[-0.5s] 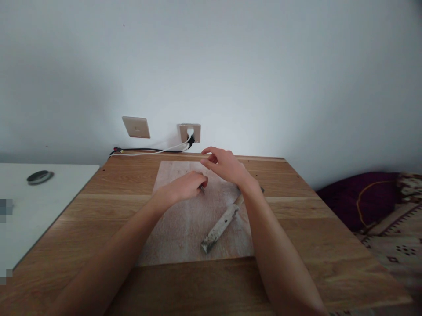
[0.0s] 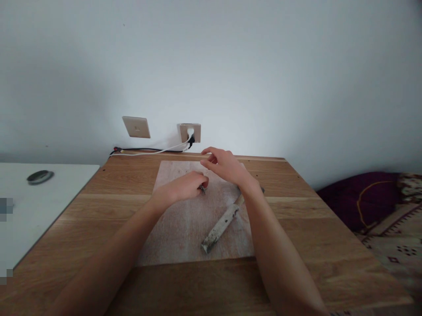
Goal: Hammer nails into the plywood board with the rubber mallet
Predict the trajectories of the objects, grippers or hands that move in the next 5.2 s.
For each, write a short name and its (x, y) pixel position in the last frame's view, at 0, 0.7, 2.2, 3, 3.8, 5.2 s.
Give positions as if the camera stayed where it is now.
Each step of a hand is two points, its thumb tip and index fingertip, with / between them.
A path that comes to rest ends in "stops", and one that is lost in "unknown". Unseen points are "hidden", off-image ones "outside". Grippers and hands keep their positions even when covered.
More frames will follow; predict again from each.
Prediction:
rubber mallet with black head: (231, 213) (231, 213) (231, 213) (231, 213) (238, 220) (265, 219)
plywood board: (196, 209) (196, 209) (159, 209) (160, 209) (207, 217) (207, 217)
bunch of small metal nails: (202, 189) (202, 189) (157, 190) (157, 190) (205, 198) (202, 199)
left hand: (198, 190)/(203, 191) (197, 189)/(204, 191) (95, 255)/(105, 240) (93, 263)/(103, 249) (201, 196)/(201, 195) (234, 179)/(237, 180)
right hand: (202, 162)/(200, 156) (203, 160)/(201, 153) (214, 255)/(211, 228) (216, 247)/(216, 227) (219, 229)/(218, 235) (263, 231)/(265, 214)

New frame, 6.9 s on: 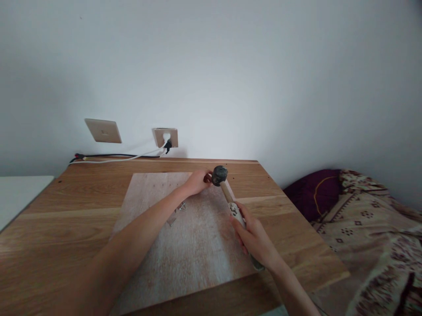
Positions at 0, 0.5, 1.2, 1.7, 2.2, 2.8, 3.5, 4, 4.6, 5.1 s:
rubber mallet with black head: (233, 207) (238, 222) (238, 220) (240, 219) (233, 205) (224, 206) (233, 226) (233, 226) (233, 225) hidden
left hand: (209, 184)/(216, 178) (182, 205)/(185, 205) (204, 181)/(208, 182) (205, 184)/(208, 184) (203, 184)/(206, 181) (197, 185)/(202, 178) (198, 189)/(204, 192) (194, 181)/(200, 183) (193, 184)/(198, 185) (192, 184)/(198, 176)
right hand: (229, 216)/(228, 204) (235, 231)/(235, 219) (236, 231)/(236, 220) (235, 229)/(233, 221) (229, 211)/(228, 211) (221, 211)/(219, 210) (229, 233)/(226, 229) stops

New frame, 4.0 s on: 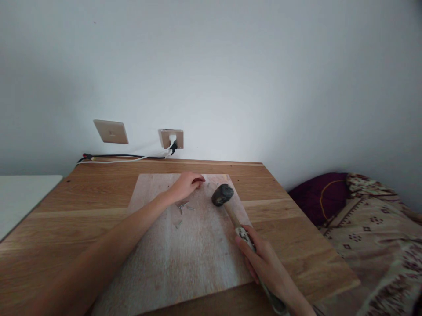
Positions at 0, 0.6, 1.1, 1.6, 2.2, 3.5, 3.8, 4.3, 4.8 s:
rubber mallet with black head: (239, 229) (239, 229) hidden hidden (227, 222) (212, 205) (217, 211) (220, 225) (219, 224)
left hand: (199, 183)/(205, 185) (198, 185)/(203, 186) (197, 186)/(203, 178) (192, 191)/(195, 184) (184, 186)/(187, 189) (188, 186)/(193, 175) (184, 200)/(184, 198) (177, 186)/(180, 188) (179, 186)/(183, 188)

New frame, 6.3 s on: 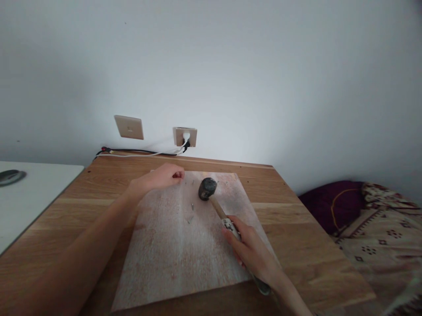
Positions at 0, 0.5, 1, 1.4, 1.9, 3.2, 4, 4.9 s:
rubber mallet with black head: (226, 221) (226, 221) (212, 202) (209, 201) (222, 208) (209, 204) (211, 205) (224, 220)
left hand: (180, 180)/(182, 183) (186, 182)/(189, 184) (186, 184)/(188, 180) (185, 184)/(188, 174) (192, 208)/(195, 208) (179, 183)/(180, 183) (179, 206)/(183, 209) (176, 184)/(179, 188)
right hand: (223, 228)/(222, 231) (222, 227)/(221, 231) (208, 207)/(207, 209) (204, 207)/(203, 208) (217, 213)/(216, 214) (203, 211)/(203, 212) (204, 212)/(204, 212) (218, 227)/(218, 229)

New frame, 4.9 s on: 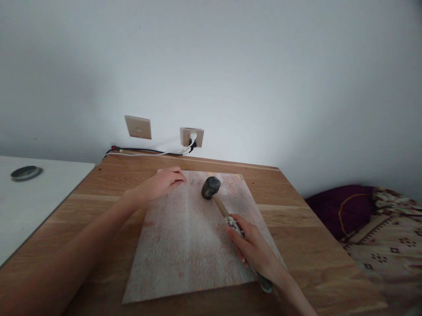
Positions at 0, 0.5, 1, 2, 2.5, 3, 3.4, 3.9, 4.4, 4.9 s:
rubber mallet with black head: (229, 220) (230, 220) (229, 220) (200, 200) (231, 221) (242, 232) (225, 228) (257, 226) stops
plywood board: (202, 224) (202, 224) (202, 224) (202, 224) (202, 224) (202, 224) (200, 226) (230, 227) (278, 227) (219, 220)
left hand: (183, 183)/(186, 187) (179, 179)/(182, 181) (179, 179)/(182, 180) (176, 182)/(179, 172) (177, 183)/(181, 175) (178, 182)/(181, 175) (168, 183)/(167, 172) (196, 187)/(193, 175) (236, 187)/(232, 179) (185, 170)/(181, 172)
right hand: (225, 227)/(224, 228) (225, 226)/(224, 229) (224, 226)/(223, 227) (195, 206)/(194, 208) (223, 217)/(223, 221) (237, 226)/(239, 217) (232, 232)/(231, 221) (289, 250)/(285, 235) (347, 257)/(344, 250) (291, 258)/(283, 248)

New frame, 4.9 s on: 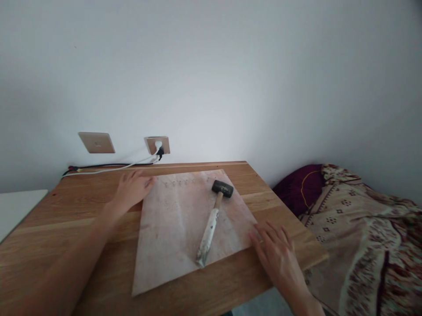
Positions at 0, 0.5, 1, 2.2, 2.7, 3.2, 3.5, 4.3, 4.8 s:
rubber mallet with black head: (214, 215) (214, 215) (204, 224) stops
plywood board: (191, 221) (169, 228) stops
left hand: (155, 180)/(153, 182) (143, 182)/(140, 188) (148, 192)/(148, 187) (155, 188)/(155, 187) (155, 187)/(155, 191) (152, 175)/(147, 178) (158, 176)/(154, 184) (163, 182)/(162, 187) (167, 186)/(168, 185)
right hand: (255, 240)/(251, 232) (200, 234)/(199, 218) (193, 226)/(194, 225) (194, 161)/(198, 170) (191, 179)/(192, 182) (185, 172)/(186, 179) (183, 181)/(183, 184) (172, 170)/(177, 178) (176, 175)/(177, 179)

